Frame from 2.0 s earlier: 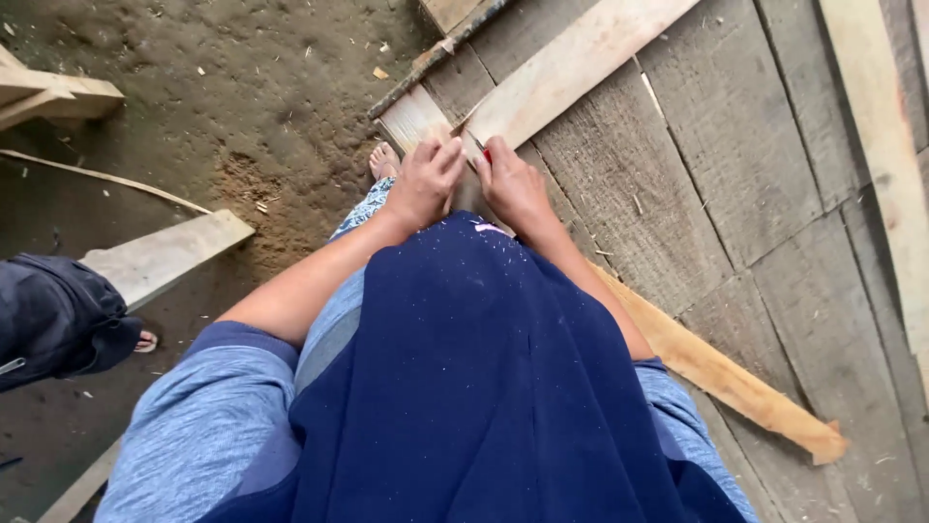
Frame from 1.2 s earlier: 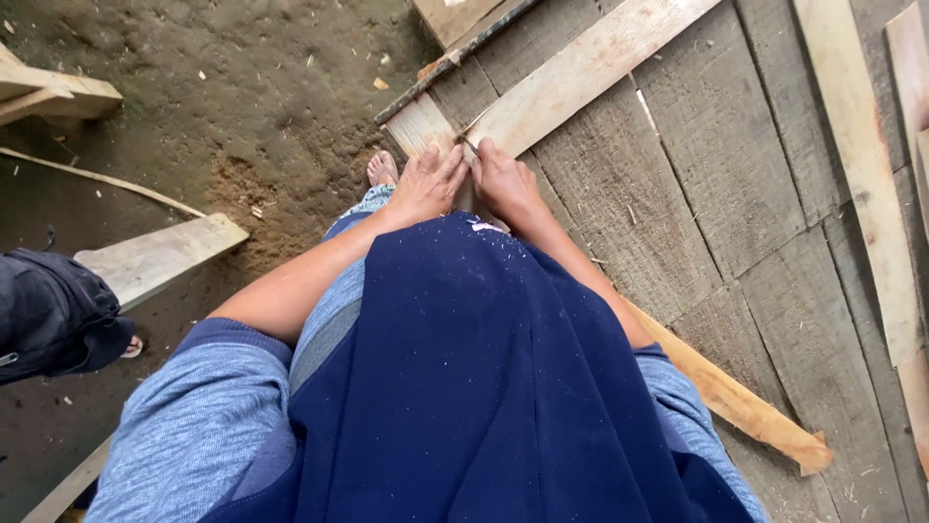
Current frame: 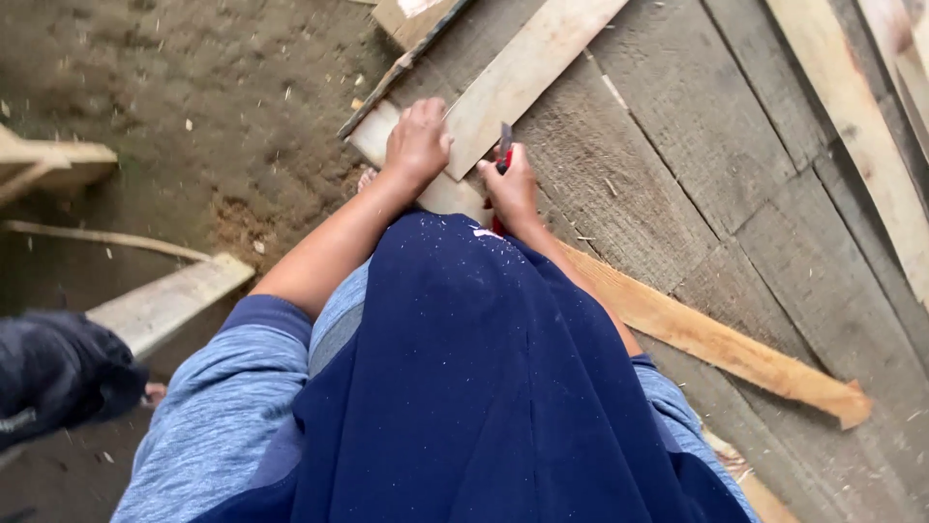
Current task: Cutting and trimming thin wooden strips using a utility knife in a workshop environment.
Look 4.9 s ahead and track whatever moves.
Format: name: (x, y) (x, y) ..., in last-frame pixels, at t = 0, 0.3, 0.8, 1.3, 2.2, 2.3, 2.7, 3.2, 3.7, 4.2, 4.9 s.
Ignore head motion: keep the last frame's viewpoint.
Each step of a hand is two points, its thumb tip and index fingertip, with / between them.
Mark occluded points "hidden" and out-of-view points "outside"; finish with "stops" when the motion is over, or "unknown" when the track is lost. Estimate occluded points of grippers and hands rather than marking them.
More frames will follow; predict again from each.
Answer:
pale wide wooden strip: (540, 61) (573, 105) (503, 136) (494, 132) (483, 132) (475, 129) stops
red utility knife: (502, 171) (529, 223) (606, 277) (622, 290) (596, 279) (597, 278) (591, 277) (590, 274) (588, 274) (583, 293) (560, 324)
left hand: (448, 139)/(440, 113) (473, 188)/(472, 179) (557, 269)/(547, 274) (592, 249)/(612, 201) (585, 248)/(613, 195) (580, 248)/(604, 197) stops
right hand: (483, 164)/(496, 156) (513, 211)/(530, 200) (598, 256)/(616, 249) (640, 260)/(638, 263) (613, 241)/(613, 246) (614, 244)/(624, 241) (611, 242)/(614, 243) (608, 240)/(610, 243) (606, 239)/(612, 241) (600, 249)/(604, 253) (579, 275)/(580, 278)

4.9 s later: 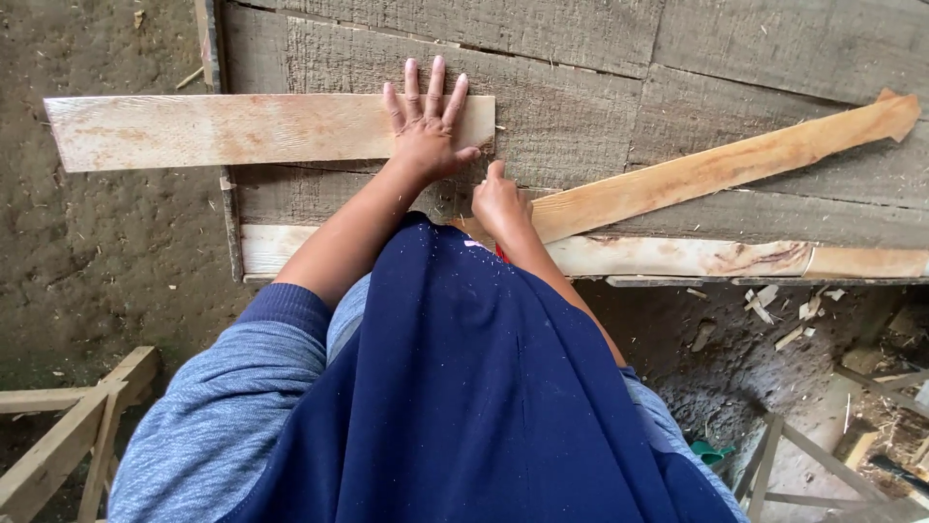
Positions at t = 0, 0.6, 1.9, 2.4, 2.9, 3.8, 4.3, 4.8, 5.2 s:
red utility knife: (499, 244) (498, 199) (499, 214) (498, 249) (495, 206) (501, 215) (499, 240) (492, 206) (492, 198)
left hand: (479, 149)/(457, 74) (475, 158)/(459, 89) (476, 154)/(457, 83) (476, 155)/(458, 81) (470, 164)/(455, 95) (470, 162)/(455, 88) (475, 160)/(456, 87) (461, 162)/(452, 94) (461, 160)/(453, 93)
right hand: (486, 183)/(492, 182) (491, 135)/(495, 133) (480, 155)/(495, 154) (483, 187)/(492, 186) (486, 140)/(493, 136) (480, 151)/(491, 146) (483, 179)/(493, 173) (483, 143)/(493, 138) (475, 132)/(484, 124)

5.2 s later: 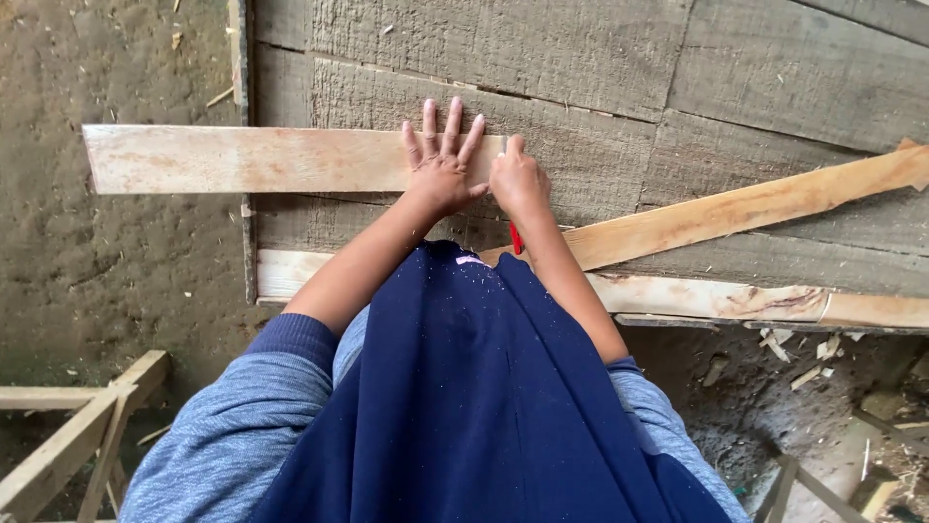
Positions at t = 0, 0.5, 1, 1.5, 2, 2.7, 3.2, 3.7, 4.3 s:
pale wide wooden strip: (296, 160) (299, 155) (305, 158) (356, 173) (403, 181) (325, 170) (316, 172) (311, 166) (308, 172)
red utility knife: (514, 224) (524, 239) (530, 278) (637, 198) (637, 198) (555, 182) (525, 169) (531, 185) (525, 210)
left hand: (483, 185)/(478, 120) (493, 182)/(478, 111) (495, 186)/(479, 114) (527, 168)/(526, 154) (550, 159)/(547, 144) (496, 170)/(474, 111) (492, 183)/(471, 114) stops
right hand: (498, 158)/(507, 150) (501, 179)/(515, 172) (511, 228)/(514, 221) (559, 159)/(553, 167) (596, 154)/(567, 160) (547, 155)/(542, 150) (519, 167)/(538, 147) (520, 160)/(530, 150) (521, 164)/(528, 142)

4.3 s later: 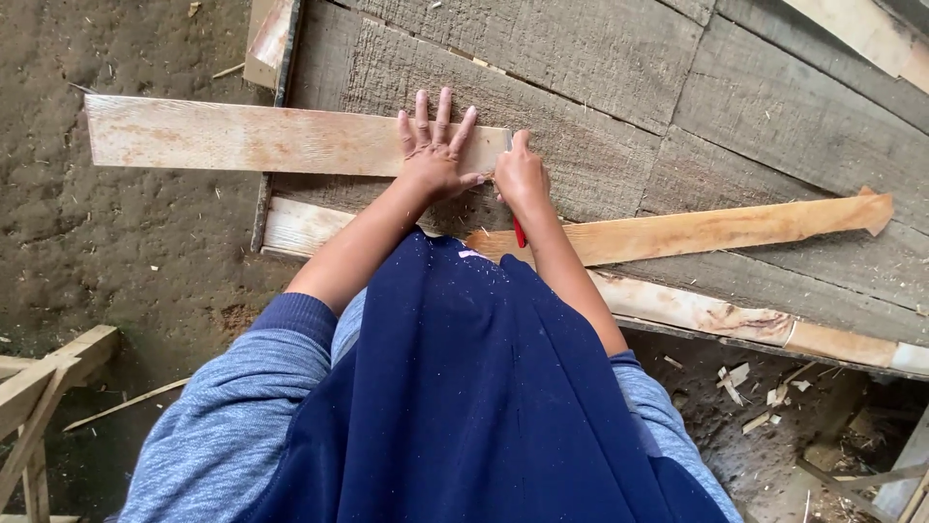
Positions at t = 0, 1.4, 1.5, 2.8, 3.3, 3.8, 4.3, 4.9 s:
pale wide wooden strip: (299, 141) (301, 141) (300, 144) (302, 137) (334, 166) (334, 176) (323, 181) (306, 149)
red utility knife: (515, 200) (515, 255) (520, 257) (534, 249) (645, 276) stops
left hand: (483, 174)/(467, 107) (480, 175)/(471, 110) (482, 175)/(472, 109) (484, 170)/(474, 102) (499, 167)/(501, 143) (501, 153)/(501, 139) (498, 149)/(500, 129) (495, 172)/(497, 167)
right hand: (516, 155)/(524, 136) (503, 199)/(508, 193) (503, 195)/(509, 191) (507, 195)/(512, 191) (526, 165)/(518, 166) (521, 151)/(522, 169) (506, 207)/(516, 219) (525, 181)/(530, 157)

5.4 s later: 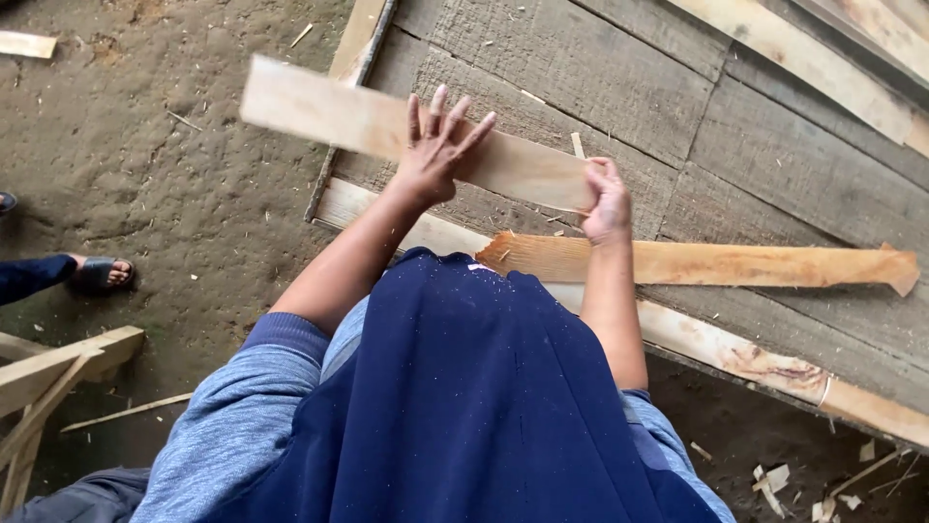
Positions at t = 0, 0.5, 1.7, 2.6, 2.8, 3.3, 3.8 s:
pale wide wooden strip: (421, 135) (448, 111) (377, 13) outside outside (492, 66) (492, 66)
red utility knife: (624, 226) (624, 226) (624, 226) (624, 226) (624, 226) (624, 226) (584, 237)
left hand: (427, 168)/(491, 114) (490, 117)/(466, 45) (452, 224)/(453, 204) (443, 205)/(451, 177) (444, 207)/(453, 171) (495, 234)/(497, 224) (514, 283)/(528, 244)
right hand: (591, 171)/(593, 159) (430, 208)/(424, 200) (453, 105)/(480, 64) (454, 120)/(485, 79) (456, 127)/(489, 83) (521, 182)/(534, 154) (547, 243)/(560, 221)

